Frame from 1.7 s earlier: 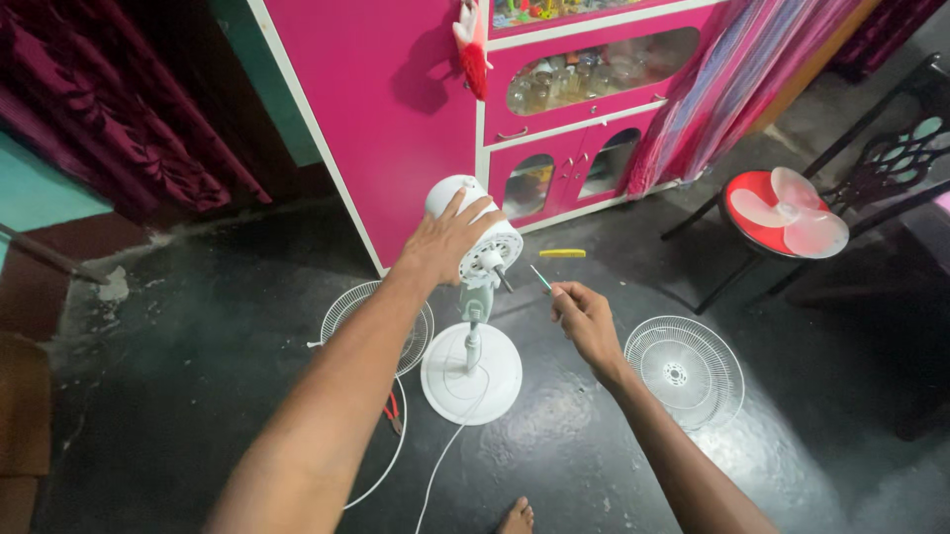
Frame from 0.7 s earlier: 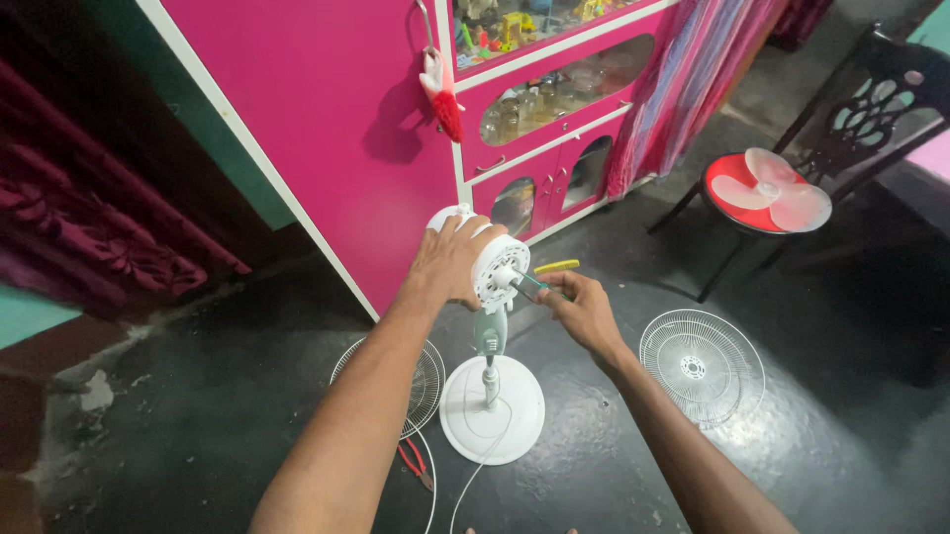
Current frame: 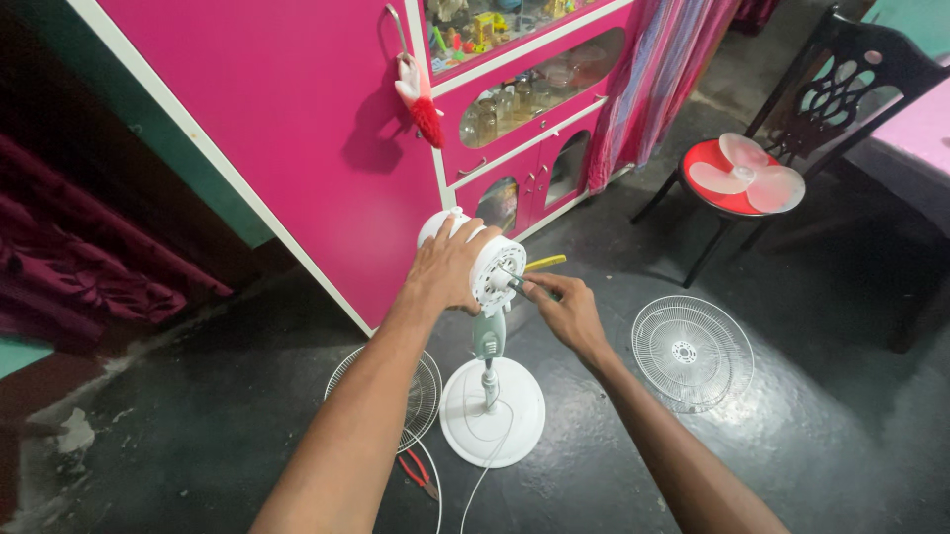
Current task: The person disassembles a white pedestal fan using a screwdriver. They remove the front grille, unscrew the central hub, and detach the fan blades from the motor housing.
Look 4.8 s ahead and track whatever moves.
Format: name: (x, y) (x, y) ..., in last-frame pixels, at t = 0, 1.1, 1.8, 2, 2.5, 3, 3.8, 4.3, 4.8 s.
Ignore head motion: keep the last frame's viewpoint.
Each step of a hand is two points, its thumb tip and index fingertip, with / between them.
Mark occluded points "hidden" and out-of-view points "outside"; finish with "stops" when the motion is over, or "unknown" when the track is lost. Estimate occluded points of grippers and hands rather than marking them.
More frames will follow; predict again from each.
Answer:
green-handled screwdriver: (522, 280) (543, 288) (549, 310) (550, 313) (544, 311) (548, 314) stops
left hand: (474, 316)/(495, 228) (496, 331)/(515, 242) (531, 329)/(518, 306) (536, 302)/(538, 317) (544, 303)/(540, 307) (541, 299)/(538, 307) (552, 304)/(550, 313) (548, 301)/(535, 319) (551, 307)/(543, 316)
right hand: (529, 287)/(527, 275) (550, 296)/(546, 281) (550, 318)/(547, 304) (549, 320)/(550, 301) (551, 314)/(565, 301) (568, 318)/(565, 340) (569, 317)/(566, 336) (566, 336)/(567, 321) (570, 316)/(566, 327)

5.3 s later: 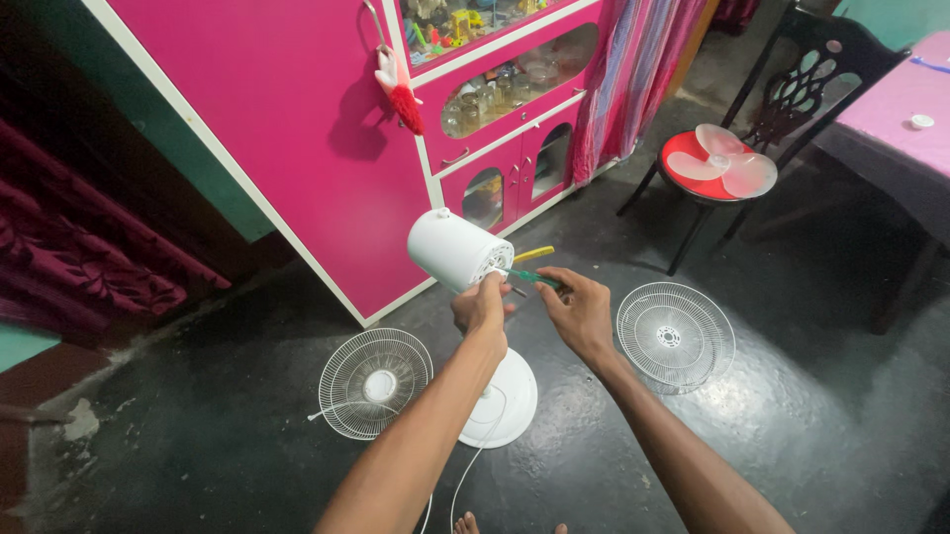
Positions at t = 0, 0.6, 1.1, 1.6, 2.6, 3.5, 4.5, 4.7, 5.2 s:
green-handled screwdriver: (530, 276) (433, 238) (452, 234) (454, 239) (455, 241) (452, 246) (582, 273) (673, 272) (945, 260)
small metal screw: hidden hidden (492, 259) (494, 259) (493, 262) (501, 271) (605, 279) (707, 282) outside
left hand: (500, 274)/(499, 276) (438, 239)/(444, 241) (459, 230)/(464, 237) (462, 238)/(466, 246) (464, 239)/(469, 246) (466, 242)/(467, 249) (599, 279)/(598, 285) (696, 279)/(693, 284) outside
right hand: (540, 285)/(542, 269) (510, 273)/(514, 265) (492, 263)/(498, 257) (492, 262)/(498, 258) (494, 267)/(500, 261) (503, 276)/(508, 268) (609, 285)/(610, 280) (708, 289)/(711, 281) outside

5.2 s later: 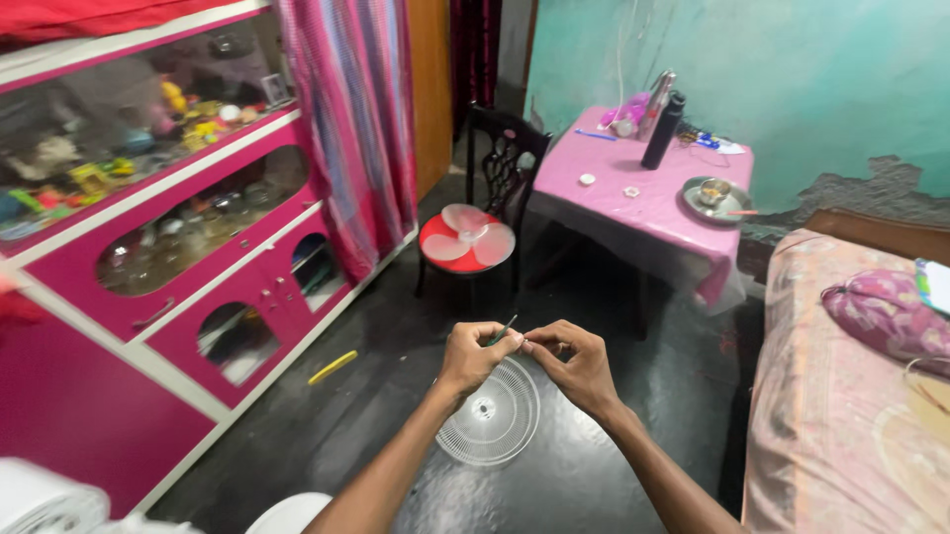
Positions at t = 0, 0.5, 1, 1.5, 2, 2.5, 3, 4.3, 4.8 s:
green-handled screwdriver: (500, 332) (572, 224) (582, 185) (591, 196) (593, 189) (584, 202) (578, 193) (468, 226) (245, 352)
small metal screw: (522, 340) (631, 231) (668, 210) (643, 211) (654, 211) (661, 186) (655, 190) hidden hidden
left hand: (519, 337)/(521, 343) (581, 222)/(585, 228) (591, 181)/(589, 184) (599, 191)/(596, 196) (602, 185)/(598, 189) (593, 200)/(587, 203) (587, 191)/(582, 193) (478, 221)/(474, 221) (232, 328)/(243, 324)
right hand: (527, 346)/(525, 338) (635, 234)/(635, 231) (671, 208)/(669, 211) (648, 209)/(646, 211) (657, 210)/(656, 211) (663, 186)/(662, 187) (660, 191)/(658, 191) (589, 177)/(583, 164) (364, 204)/(328, 173)

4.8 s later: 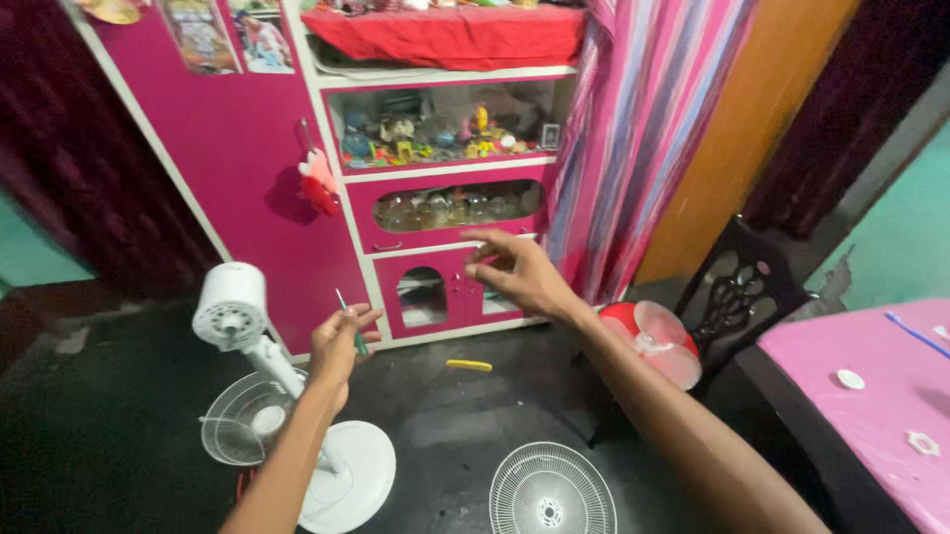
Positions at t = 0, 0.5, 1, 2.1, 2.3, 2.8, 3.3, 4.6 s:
green-handled screwdriver: (353, 326) (288, 367) (281, 345) (284, 334) (287, 335) (282, 334) (287, 334) (291, 339)
left hand: (353, 307)/(368, 307) (288, 357)/(315, 359) (200, 344)/(201, 313) (244, 343)/(287, 295) (245, 341)/(288, 295) (247, 342)/(288, 295) (250, 344)/(289, 294) (297, 336)/(302, 347)
right hand: (474, 276)/(466, 239) (287, 396)/(288, 401) (287, 354)/(288, 351) (285, 336)/(291, 342) (284, 333)/(290, 343) (283, 335)/(290, 344) (285, 336)/(292, 345) (275, 341)/(289, 338)

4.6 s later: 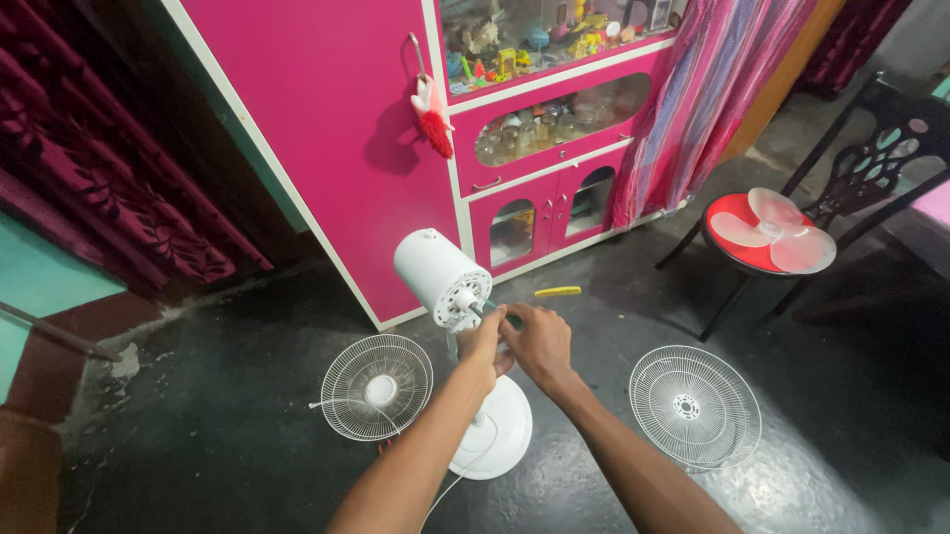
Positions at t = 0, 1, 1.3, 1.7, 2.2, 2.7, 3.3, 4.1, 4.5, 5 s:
left hand: (502, 307)/(502, 319) (499, 306)/(497, 315) (502, 306)/(503, 314) (508, 304)/(510, 308) (506, 295)/(504, 309) (502, 298)/(509, 303) (507, 302)/(510, 300) (504, 301)/(504, 306) (502, 308)/(503, 312) (502, 319)/(507, 319)
right hand: (500, 319)/(506, 312) (511, 318)/(515, 332) (512, 314)/(512, 330) (512, 317)/(521, 316) (514, 317)/(523, 308) (516, 307)/(522, 313) (517, 311)/(514, 320) (517, 308)/(518, 307) (497, 290)/(499, 299) (478, 290)/(486, 296)

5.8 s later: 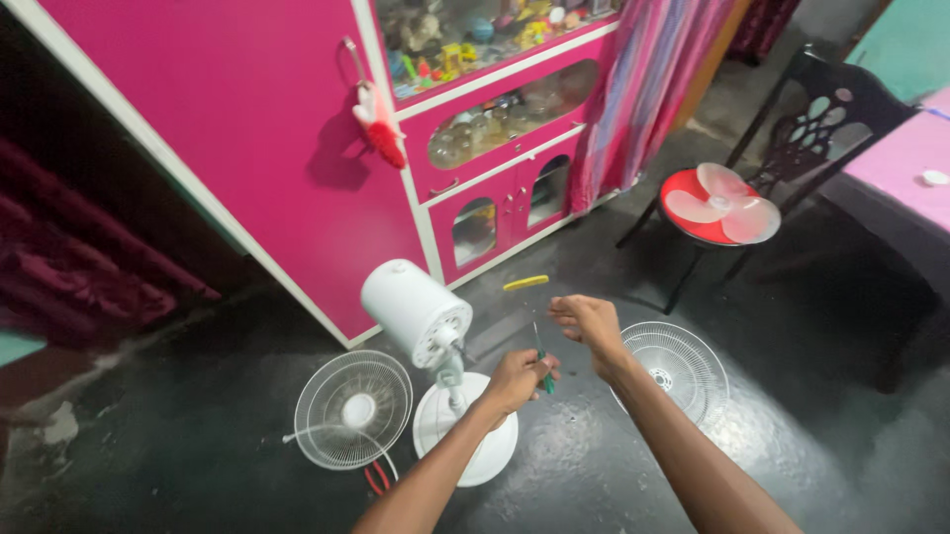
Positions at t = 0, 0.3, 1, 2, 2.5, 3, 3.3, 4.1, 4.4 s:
green-handled screwdriver: (542, 356) (612, 311) (904, 236) outside outside outside outside outside outside
small metal screw: (552, 303) (684, 272) outside outside outside outside outside outside outside
left hand: (547, 362)/(556, 368) (621, 316)/(625, 322) (920, 244)/(906, 253) outside outside outside outside outside outside
right hand: (564, 301)/(553, 306) (690, 276)/(688, 273) outside outside outside outside outside outside outside

